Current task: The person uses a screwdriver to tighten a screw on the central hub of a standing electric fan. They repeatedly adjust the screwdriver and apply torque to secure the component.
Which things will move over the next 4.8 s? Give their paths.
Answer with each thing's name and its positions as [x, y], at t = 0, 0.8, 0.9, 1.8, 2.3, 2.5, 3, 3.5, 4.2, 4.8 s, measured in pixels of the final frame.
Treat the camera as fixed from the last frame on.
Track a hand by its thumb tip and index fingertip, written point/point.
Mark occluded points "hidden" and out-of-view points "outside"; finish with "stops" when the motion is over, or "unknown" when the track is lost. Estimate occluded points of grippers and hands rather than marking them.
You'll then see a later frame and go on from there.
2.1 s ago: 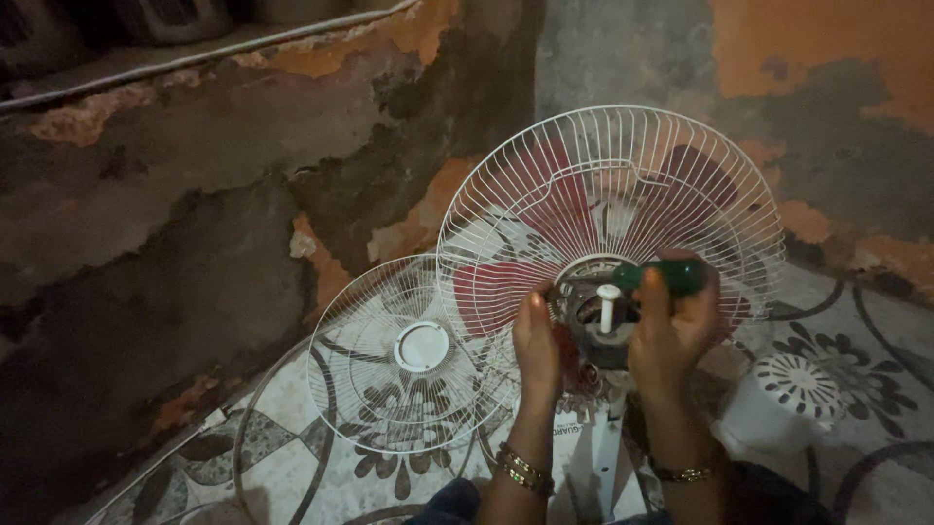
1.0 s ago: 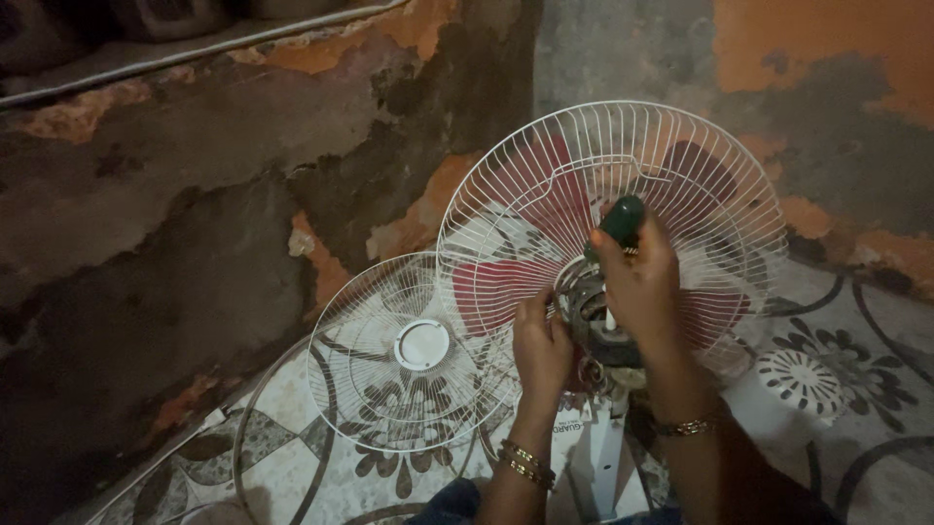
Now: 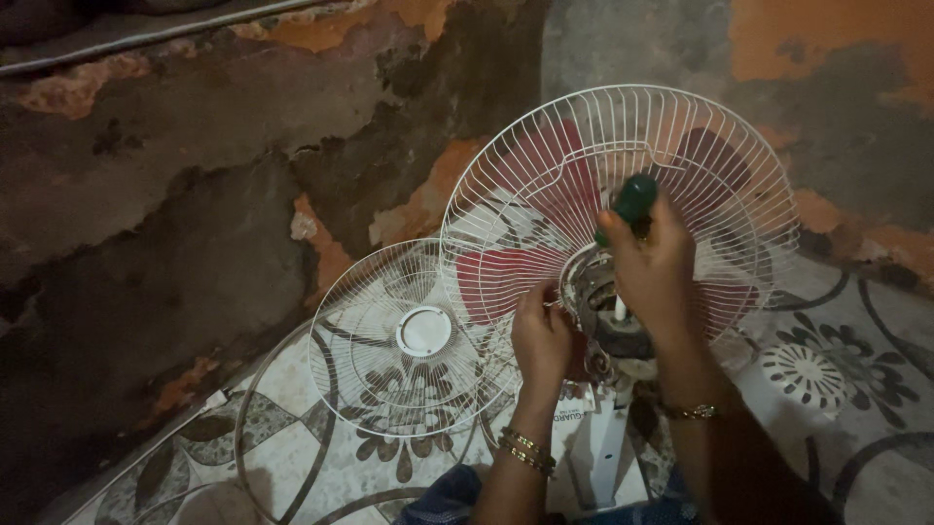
green-handled screwdriver: [626, 210] [602, 229] [592, 235] [555, 230] [564, 215] [558, 228] [558, 236] [534, 267] [551, 260] [547, 248]
left hand: [554, 308]/[549, 283] [556, 308]/[552, 282] [556, 308]/[553, 283] [578, 300]/[561, 264] [572, 293]/[557, 268] [571, 295]/[553, 265] [554, 291]/[548, 276] [540, 294]/[535, 287] [545, 291]/[537, 275] [543, 288]/[534, 264]
right hand: [604, 218]/[616, 201] [579, 247]/[592, 224] [571, 249]/[583, 225] [537, 236]/[538, 188] [546, 222]/[541, 181] [547, 235]/[538, 197] [543, 253]/[555, 205] [527, 288]/[526, 243] [536, 273]/[517, 227] [541, 260]/[528, 227]

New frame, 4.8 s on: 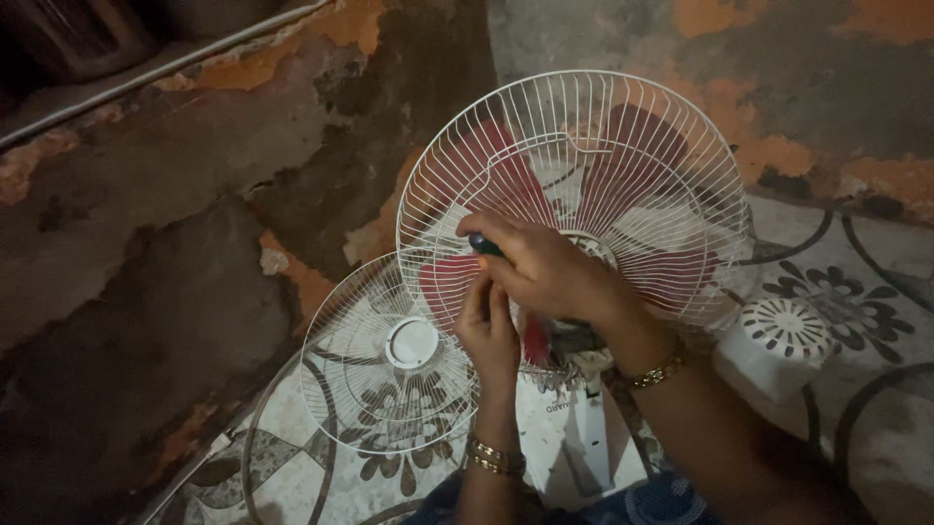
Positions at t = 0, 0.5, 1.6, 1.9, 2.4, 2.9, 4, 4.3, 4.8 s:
green-handled screwdriver: [486, 248] [500, 255] [492, 263] [491, 271] [481, 278] [499, 272] [505, 283] stops
left hand: [501, 284]/[491, 261] [515, 290]/[505, 284] [514, 290]/[494, 268] [510, 292]/[498, 271] [505, 292]/[486, 281] [515, 296]/[509, 282] [522, 296]/[517, 280] [523, 304]/[510, 272] [523, 303]/[516, 287]
right hand: [480, 261]/[465, 230] [476, 276]/[478, 232] [469, 276]/[479, 269] [471, 288]/[478, 268] [474, 296]/[477, 271] [476, 292]/[493, 280] [494, 306]/[496, 295] [498, 305]/[498, 290] [492, 300]/[497, 287]

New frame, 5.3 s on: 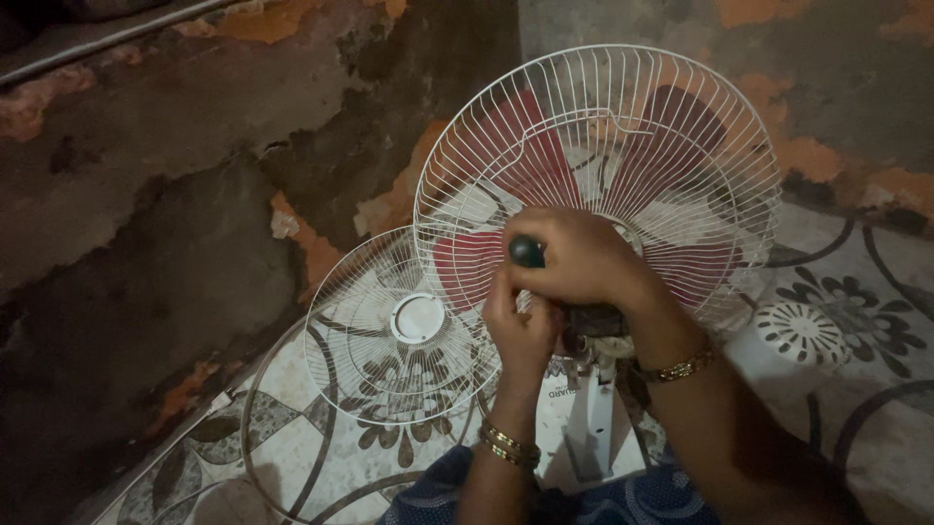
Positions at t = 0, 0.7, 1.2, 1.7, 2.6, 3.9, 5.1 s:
green-handled screwdriver: [528, 254] [517, 228] [515, 231] [527, 240] [529, 251] [530, 258] [518, 256]
left hand: [542, 278]/[533, 270] [528, 271]/[523, 248] [520, 264]/[509, 242] [529, 270]/[521, 253] [534, 277]/[528, 260] [535, 274]/[529, 250] [537, 268]/[524, 250]
right hand: [504, 278]/[516, 260] [502, 250]/[504, 220] [507, 242]/[493, 208] [498, 254]/[515, 213] [502, 254]/[517, 229] [514, 257]/[501, 230] [524, 243]/[508, 231]

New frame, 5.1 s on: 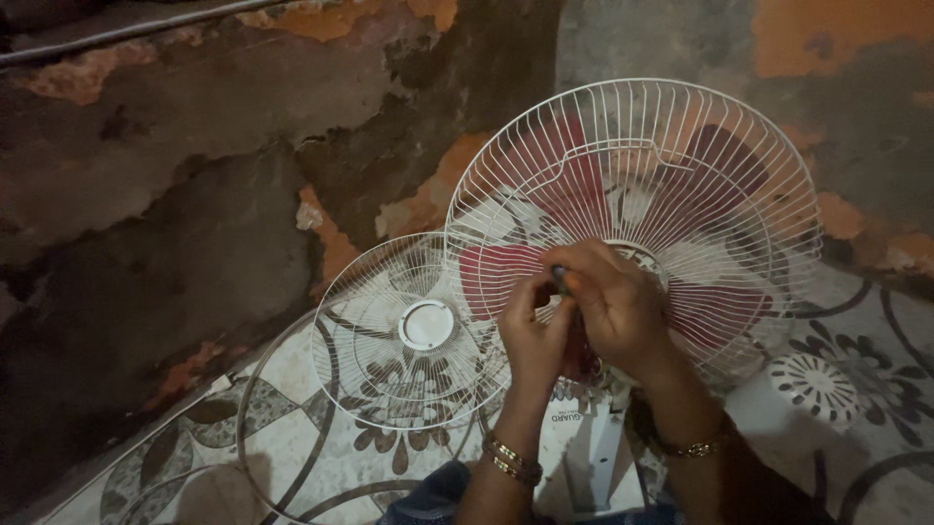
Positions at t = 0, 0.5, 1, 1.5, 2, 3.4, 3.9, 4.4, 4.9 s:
green-handled screwdriver: [562, 280] [579, 282] [585, 287] [579, 296] [519, 284] [532, 314] [539, 303] [532, 313] [552, 303]
left hand: [569, 295]/[557, 276] [575, 300]/[572, 280] [585, 304]/[581, 283] [578, 302]/[583, 289] [545, 287]/[541, 272] [567, 293]/[543, 291] [572, 297]/[562, 278] [556, 289]/[536, 294] [569, 298]/[557, 282]
right hand: [571, 268]/[553, 254] [548, 272]/[557, 265] [543, 281]/[576, 270] [541, 289]/[572, 277] [694, 246]/[589, 255] [696, 236]/[619, 246] [698, 241]/[624, 244] [701, 239]/[633, 240] [693, 239]/[631, 243]

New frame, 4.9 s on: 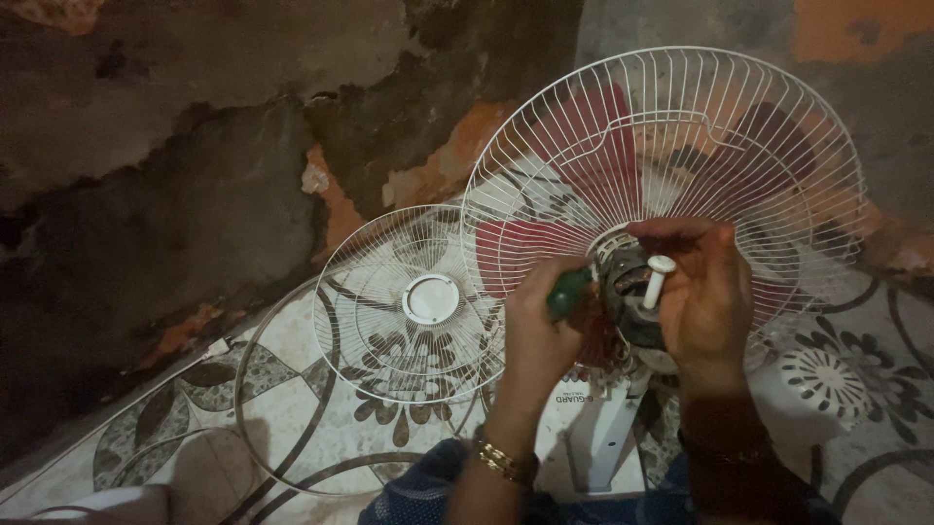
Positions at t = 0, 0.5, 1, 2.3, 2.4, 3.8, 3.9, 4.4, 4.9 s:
green-handled screwdriver: [574, 289] [551, 283] [543, 285] [566, 287] [571, 272] [627, 288] [626, 287] [643, 285] [641, 275]
left hand: [592, 285]/[580, 267] [585, 277]/[576, 261] [581, 275]/[570, 268] [601, 282]/[584, 253] [597, 278]/[589, 251] [607, 296]/[611, 252] [605, 296]/[604, 250] [555, 268]/[555, 245] [554, 270]/[549, 252]
right hand: [738, 227]/[664, 229] [726, 229]/[663, 231] [724, 227]/[662, 232] [719, 230]/[659, 233] [720, 232]/[659, 234] [653, 292]/[617, 245] [629, 315]/[613, 251] [640, 299]/[620, 266] [617, 281]/[647, 250]

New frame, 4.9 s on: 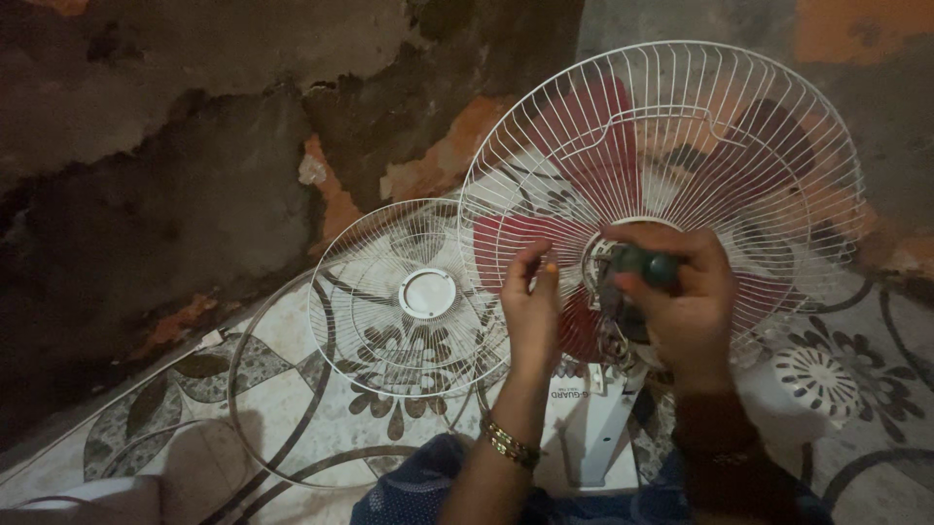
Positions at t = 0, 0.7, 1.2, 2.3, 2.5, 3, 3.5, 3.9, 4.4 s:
green-handled screwdriver: [642, 267] [663, 253] [629, 246] [739, 250] [729, 261] [757, 296] [786, 308] [768, 311] [755, 312]
left hand: [553, 264]/[549, 246] [562, 268]/[562, 245] [564, 274]/[564, 251] [620, 287]/[616, 244] [647, 304]/[639, 255] [667, 325]/[651, 267] [681, 321]/[653, 285] [670, 315]/[651, 287] [681, 330]/[677, 308]
right hand: [618, 273]/[648, 242] [653, 257]/[671, 226] [617, 257]/[626, 222] [743, 252]/[791, 245] [715, 244]/[754, 242] [732, 282]/[806, 285] [782, 300]/[857, 305] [771, 304]/[798, 293] [763, 312]/[778, 294]

